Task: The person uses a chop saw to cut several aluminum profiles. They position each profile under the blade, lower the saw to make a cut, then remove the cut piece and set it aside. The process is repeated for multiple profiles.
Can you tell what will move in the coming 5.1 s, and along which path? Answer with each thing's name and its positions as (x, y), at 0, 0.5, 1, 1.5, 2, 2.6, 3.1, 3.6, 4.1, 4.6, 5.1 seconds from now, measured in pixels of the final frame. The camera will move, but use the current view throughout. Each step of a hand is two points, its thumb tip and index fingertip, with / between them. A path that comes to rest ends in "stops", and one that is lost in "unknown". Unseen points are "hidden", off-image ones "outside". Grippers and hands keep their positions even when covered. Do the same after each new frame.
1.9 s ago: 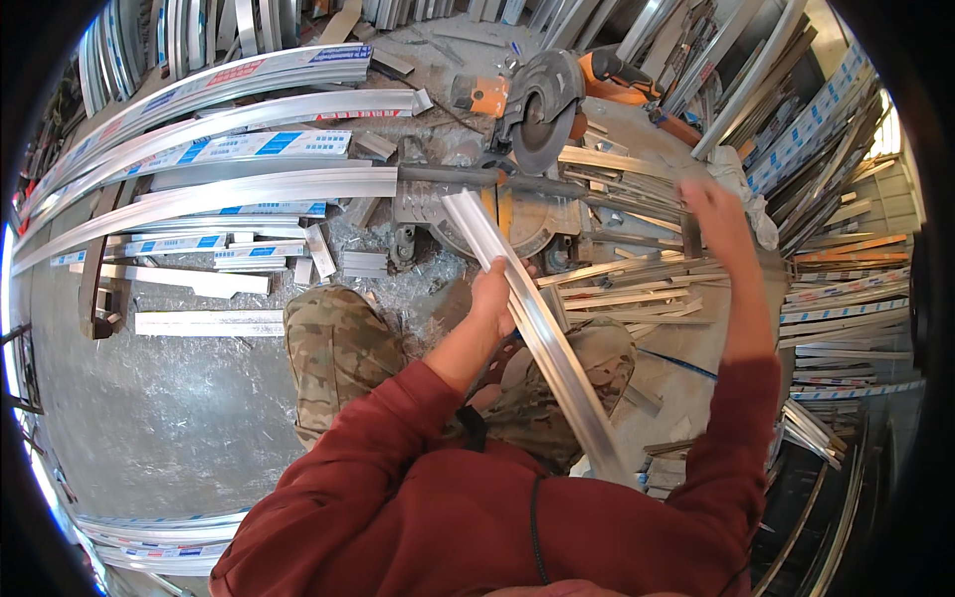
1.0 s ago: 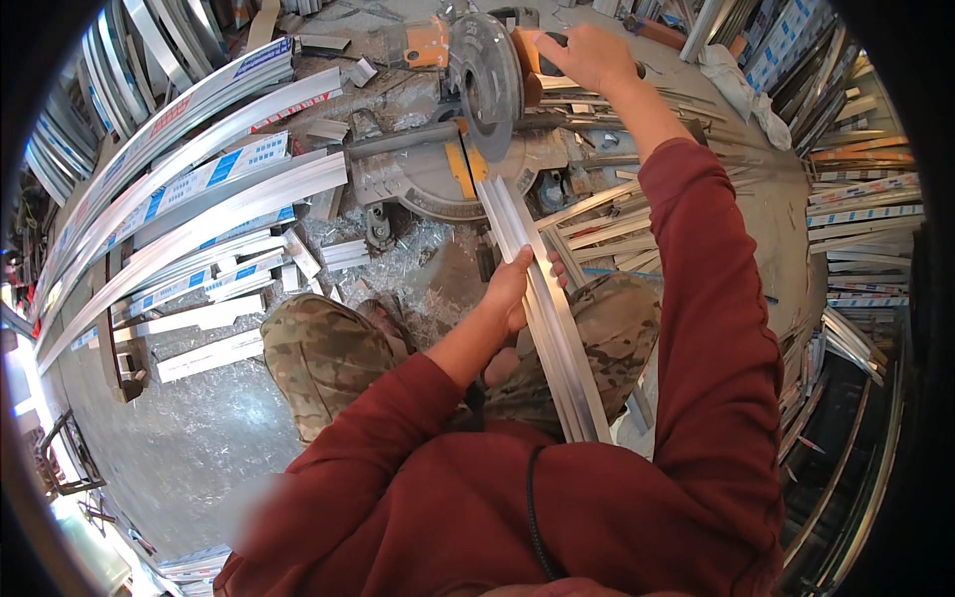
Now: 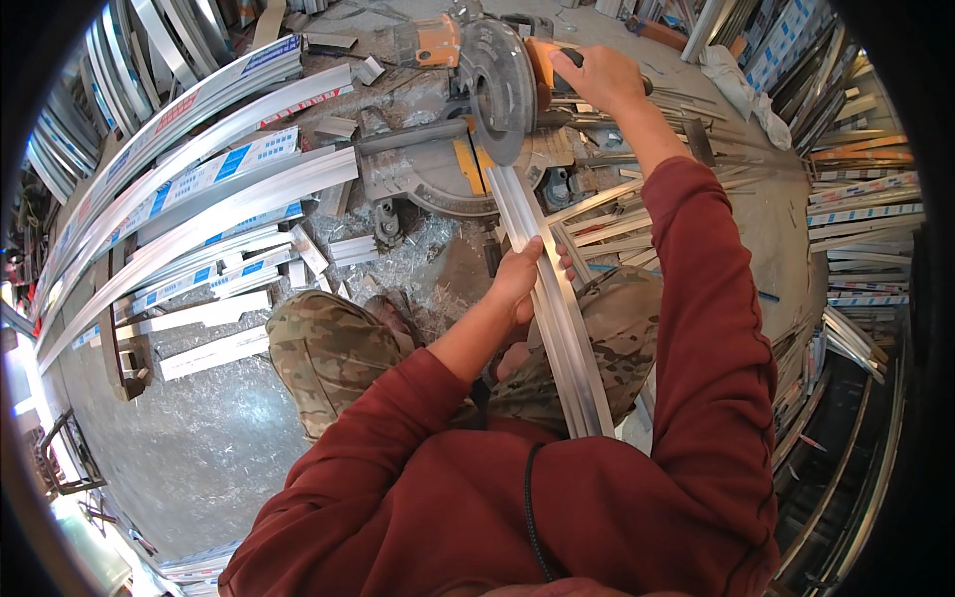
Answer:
right hand: (551, 58)/(581, 70) (554, 61)/(580, 75) (557, 64)/(582, 75) stops

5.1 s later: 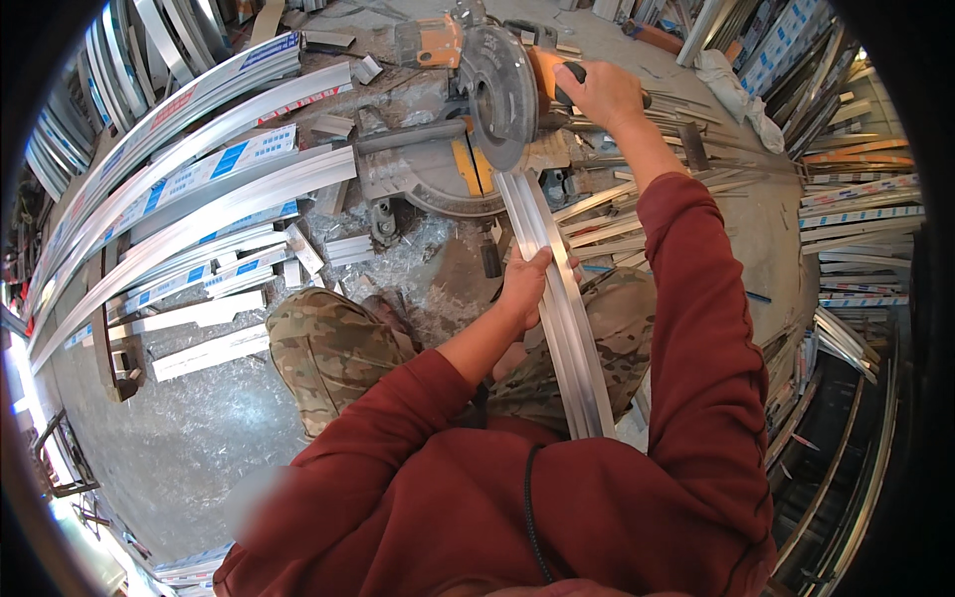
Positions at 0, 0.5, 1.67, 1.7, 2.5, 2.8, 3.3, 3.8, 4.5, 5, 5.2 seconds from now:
ribbed silver aluminum profile: (564, 312) (569, 315) (570, 317) (570, 317) (571, 318) (570, 318) (571, 317) (568, 315) (245, 500) (259, 445) (257, 461)
orange and gray chop saw head: (501, 90) (500, 92) (498, 92) (499, 92) (500, 94) (501, 95) (501, 95) (499, 88) (493, 53) stops
left hand: (549, 246)/(547, 236) (555, 248)/(553, 237) (558, 251)/(555, 242) (558, 251)/(555, 242) (558, 249)/(556, 240) (556, 249)/(553, 239) (557, 250)/(554, 240) (551, 247)/(556, 239) (159, 381)/(157, 352) (253, 428)/(257, 424) (271, 454)/(275, 454)
right hand: (556, 72)/(579, 84) (554, 75)/(576, 85) (554, 76)/(577, 88) (554, 76)/(577, 88) (556, 83)/(574, 90) (555, 83)/(575, 89) (554, 82)/(575, 90) (553, 61)/(576, 70) (609, 350)/(593, 322) (322, 462)/(292, 449) (550, 239)/(541, 218)

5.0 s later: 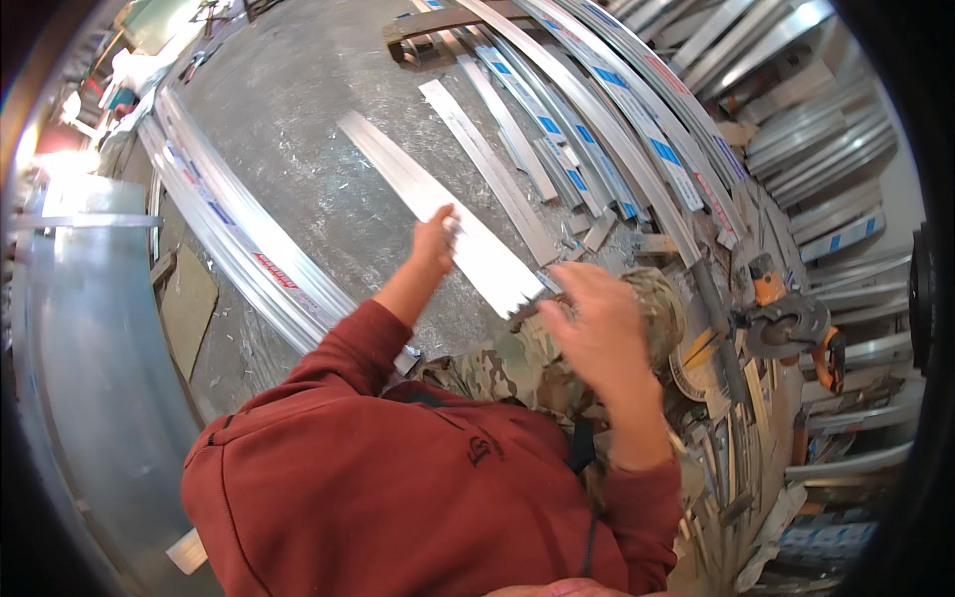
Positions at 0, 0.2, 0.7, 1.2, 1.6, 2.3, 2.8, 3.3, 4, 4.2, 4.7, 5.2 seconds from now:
ribbed silver aluminum profile: (445, 215) (372, 208) (371, 211) (376, 193) stops
ribbed silver aluminum profile: hidden hidden hidden (587, 490) (685, 516) (654, 435) (651, 441) (648, 446) (650, 446) (650, 446) (652, 446) (645, 452)
orange and gray chop saw head: (788, 327) (788, 327) (788, 327) (788, 327) (788, 327) (794, 326) (769, 338) stops
left hand: (449, 206)/(448, 209) (384, 223)/(380, 226) (440, 220)/(430, 217) (551, 162)/(545, 152) (746, 411)/(745, 401) (686, 381)/(690, 411) (687, 387)/(688, 420) (689, 391)/(689, 425) (693, 391)/(691, 427) (693, 391)/(691, 426) (697, 388)/(695, 424) (692, 403)/(684, 432)
right hand: (567, 306)/(575, 274) (743, 411)/(746, 401) (573, 487)/(587, 499) (588, 494)/(598, 498) (669, 522)/(672, 523) (839, 348)/(849, 356) (810, 354)/(804, 376) (804, 356)/(795, 383) (800, 359)/(793, 383) stops

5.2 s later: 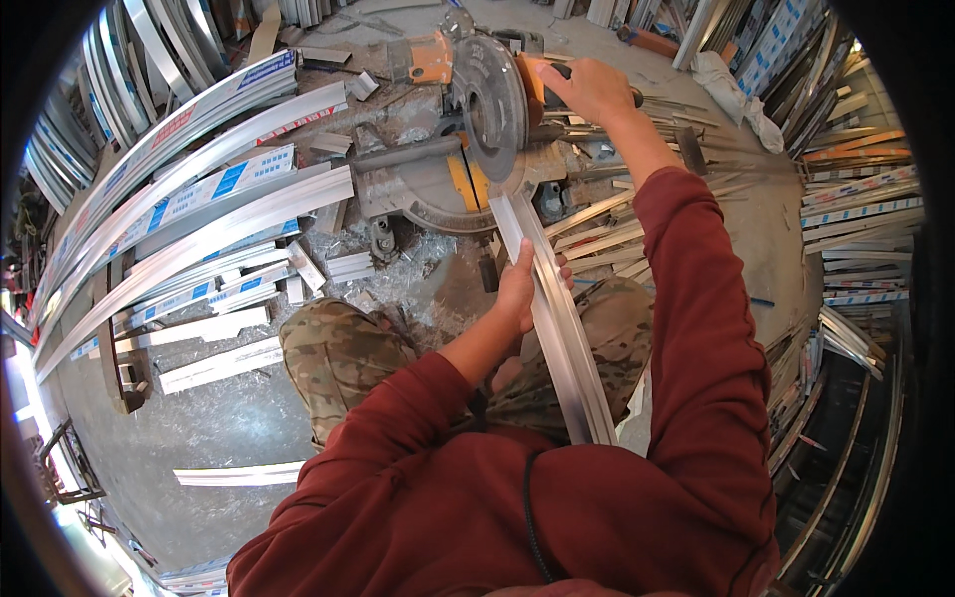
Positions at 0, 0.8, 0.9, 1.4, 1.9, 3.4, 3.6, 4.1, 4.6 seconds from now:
left hand: (525, 240)/(558, 256) (541, 258)/(552, 252) stops

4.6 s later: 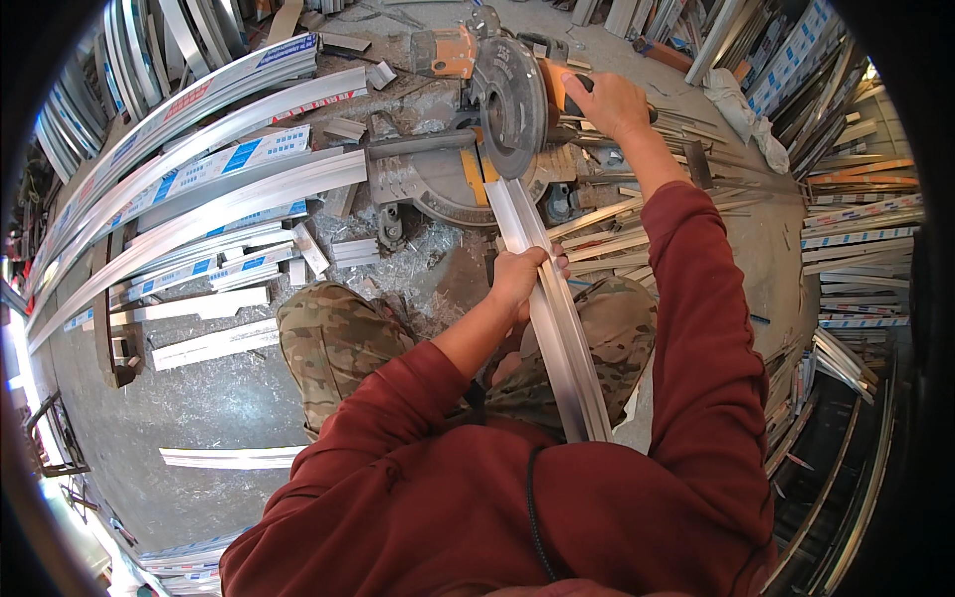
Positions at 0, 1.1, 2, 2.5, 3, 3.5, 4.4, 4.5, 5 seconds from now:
ribbed silver aluminum profile: (555, 316) (556, 314) (556, 314) (555, 314) (557, 315) (555, 317) (817, 281) (794, 272) (585, 272)
orange and gray chop saw head: (512, 101) (510, 100) (511, 100) (512, 100) (512, 99) (518, 75) (501, 55) stops
left hand: (546, 256)/(556, 250) (546, 255)/(556, 249) (546, 255)/(557, 250) (545, 254)/(555, 249) (546, 254)/(557, 248) (543, 256)/(558, 252) (625, 272)/(632, 278) (612, 276)/(619, 297) (449, 212)/(485, 193)
right hand: (562, 79)/(591, 95) (562, 76)/(590, 94) (562, 80)/(590, 93) (563, 80)/(590, 94) (562, 79)/(587, 91) (559, 31)/(591, 57) (822, 283)/(814, 293) (844, 304)/(831, 303) (709, 354)/(686, 357)

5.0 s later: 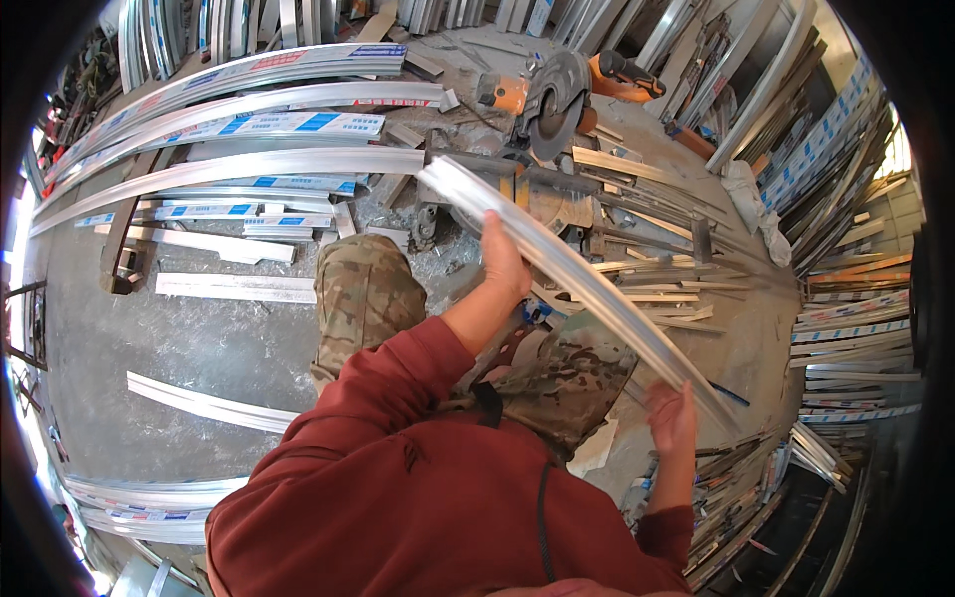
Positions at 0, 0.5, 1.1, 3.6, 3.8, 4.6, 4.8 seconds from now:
ribbed silver aluminum profile: (589, 287) (545, 299) (559, 317) (554, 323) (554, 323) (562, 328) (562, 328)
orange and gray chop saw head: (555, 101) (555, 101) (560, 122) (559, 134) stops
left hand: (487, 214)/(519, 208) (526, 239)/(542, 244) (551, 261)/(568, 266) (552, 255)/(566, 264) (554, 260)/(565, 267) (560, 265)/(562, 263) (560, 264)/(561, 262)
right hand: (690, 379)/(669, 382) (654, 88)/(667, 81) (603, 97)/(622, 114) (601, 130)/(619, 147) stops

